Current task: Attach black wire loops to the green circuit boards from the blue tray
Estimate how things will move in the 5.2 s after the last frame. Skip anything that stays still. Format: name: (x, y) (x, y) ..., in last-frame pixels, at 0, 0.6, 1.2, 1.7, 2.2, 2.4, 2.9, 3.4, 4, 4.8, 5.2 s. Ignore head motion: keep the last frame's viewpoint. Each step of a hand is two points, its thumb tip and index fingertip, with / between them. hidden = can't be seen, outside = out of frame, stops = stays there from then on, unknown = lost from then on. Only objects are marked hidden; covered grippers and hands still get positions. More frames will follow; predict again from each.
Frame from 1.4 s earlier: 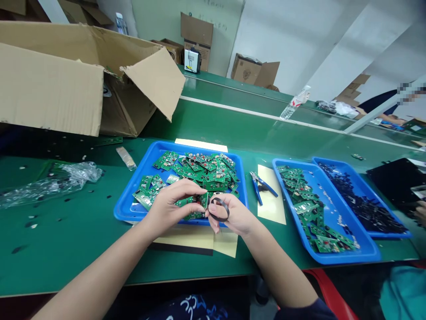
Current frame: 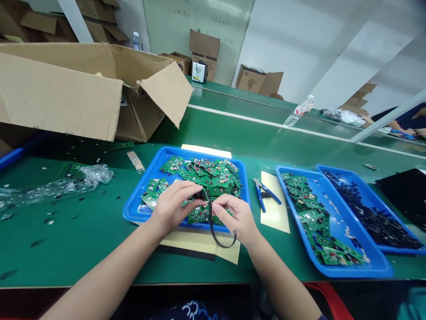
black tape strip: (215, 238) (221, 233) (231, 233) (218, 231) (215, 237) (214, 241) (239, 188) (222, 169) (286, 147) (219, 163) (214, 165)
green circuit board: (202, 197) (202, 197) (207, 211) (205, 216) (206, 225) (208, 228) (194, 201) (200, 204) hidden hidden hidden
left hand: (204, 202)/(205, 192) (204, 201)/(206, 192) (212, 207)/(213, 199) (209, 202)/(218, 195) (210, 210)/(215, 205) (211, 211)/(215, 208) (190, 186)/(189, 182) (198, 194)/(194, 193) (204, 191)/(201, 178) (197, 193)/(192, 193) (195, 199)/(198, 205)
right hand: (214, 207)/(211, 212) (214, 206)/(215, 209) (215, 202)/(216, 208) (211, 205)/(214, 209) (214, 211)/(216, 215) (215, 212)/(218, 217) (243, 190)/(242, 185) (203, 212)/(217, 175) (272, 178)/(294, 159) (219, 189)/(230, 164) (217, 191)/(224, 168)

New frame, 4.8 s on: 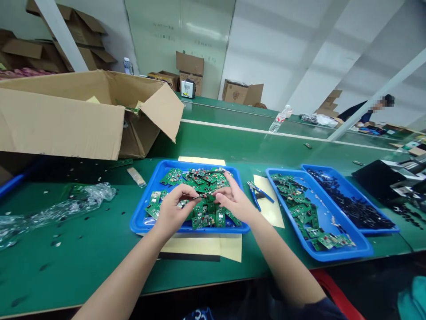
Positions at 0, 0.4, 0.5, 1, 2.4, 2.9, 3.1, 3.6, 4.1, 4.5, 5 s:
black tape strip: (216, 171) (212, 173) (212, 174) (218, 174) hidden (223, 235) (224, 236) (219, 232) (218, 216) (217, 204) (215, 190)
green circuit board: (206, 196) (205, 198) (204, 198) (201, 193) (203, 211) (200, 216) (201, 218) (202, 216) (201, 210) (206, 224) (211, 205)
left hand: (200, 199)/(196, 199) (199, 204)/(202, 209) (198, 203)/(201, 199) (198, 193)/(195, 198) (210, 203)/(211, 209) (209, 206)/(210, 217) (209, 208)/(212, 217) (209, 205)/(209, 219) (205, 197)/(212, 197) (216, 211)/(209, 236) (210, 208)/(212, 194)
right hand: (218, 193)/(225, 171) (217, 195)/(221, 175) (217, 197)/(221, 175) (214, 204)/(226, 180) (215, 200)/(217, 210) (211, 210)/(213, 222) (211, 211)/(214, 223) (211, 207)/(216, 219) (215, 202)/(212, 201) (220, 199)/(214, 197) (220, 204)/(218, 204)

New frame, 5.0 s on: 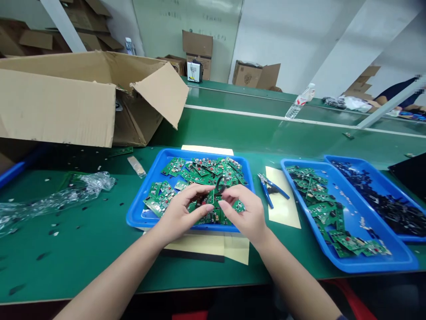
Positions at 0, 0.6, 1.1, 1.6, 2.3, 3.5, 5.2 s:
black tape strip: (218, 184) (224, 198) (227, 221) (243, 216) (211, 198) hidden (240, 213)
green circuit board: (213, 202) (205, 195) (209, 201) (209, 202) (206, 211) (216, 206) (212, 201)
left hand: (212, 205)/(215, 188) (205, 198)/(207, 185) (203, 200)/(214, 192) (211, 207)/(214, 193) (212, 205)/(216, 196) (214, 212)/(219, 201) (212, 206)/(215, 196)
right hand: (224, 202)/(221, 201) (222, 207)/(215, 206) (215, 205)/(216, 207) (214, 211)/(218, 219) (214, 204)/(216, 205) (224, 199)/(223, 204) (216, 207)/(221, 216)

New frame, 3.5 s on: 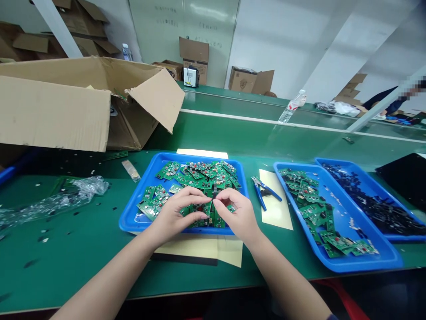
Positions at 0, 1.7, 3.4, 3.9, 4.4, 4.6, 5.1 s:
black tape strip: hidden (232, 216) (280, 152) hidden hidden hidden (215, 161)
right hand: (216, 202)/(216, 207) (208, 210)/(214, 219) (286, 168)/(280, 152) (311, 189)/(303, 167) (307, 195)/(304, 178) (291, 194)/(293, 174) (218, 186)/(220, 159)

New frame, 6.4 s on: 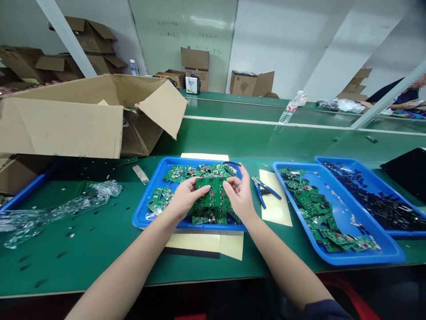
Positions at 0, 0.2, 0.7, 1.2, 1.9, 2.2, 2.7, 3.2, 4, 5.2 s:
black tape strip: (231, 163) (223, 166) (234, 159) (214, 167) (216, 164) (226, 162) (217, 167) (208, 187) (219, 192) (215, 194)
green circuit board: (210, 192) (214, 195) (209, 193) (214, 195) (213, 193) (197, 191) (213, 198) (201, 192) (207, 200) (208, 211)
left hand: (213, 188)/(210, 182) (215, 189)/(211, 194) (209, 185)/(202, 195) (212, 192)/(206, 202) (213, 195)/(209, 198) (199, 188)/(187, 183) (220, 202)/(220, 208) (215, 198)/(207, 199) (214, 192)/(215, 203) (215, 198)/(216, 208)
right hand: (225, 184)/(237, 164) (222, 187)/(229, 167) (225, 185)/(240, 163) (217, 195)/(224, 171) (217, 194)/(222, 172) (223, 187)/(235, 166) (217, 196)/(222, 173) (220, 195)/(212, 190) (226, 191)/(223, 193) (218, 198)/(219, 205)

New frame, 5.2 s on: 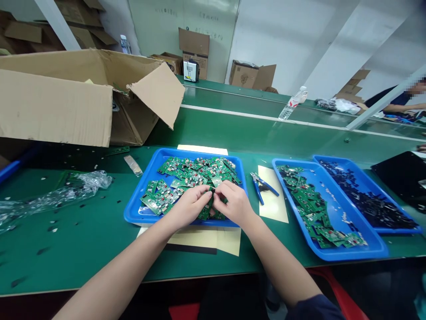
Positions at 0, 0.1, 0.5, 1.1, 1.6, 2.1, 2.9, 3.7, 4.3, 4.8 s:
black tape strip: (214, 189) (215, 189) (214, 185) (217, 183) (218, 183) (225, 183) (218, 197) (213, 182) (213, 184) (217, 184)
green circuit board: (206, 206) (207, 206) (205, 199) (206, 198) (212, 188) (211, 190) (212, 188) (209, 192) (210, 196) (210, 201)
left hand: (214, 194)/(215, 203) (213, 194)/(211, 204) (211, 186)/(207, 196) (213, 188)/(209, 200) (213, 189)/(219, 181) (215, 193)/(218, 183) (212, 193)/(215, 180) (211, 188)/(215, 178) (213, 190)/(218, 180) (217, 194)/(220, 188)
right hand: (217, 194)/(217, 201) (217, 194)/(218, 201) (216, 192)/(221, 183) (223, 184)/(219, 188) (222, 185)/(221, 187) (221, 192)/(219, 190) (215, 193)/(221, 202) (215, 188)/(217, 179) (213, 192)/(219, 201) (226, 181)/(226, 175)

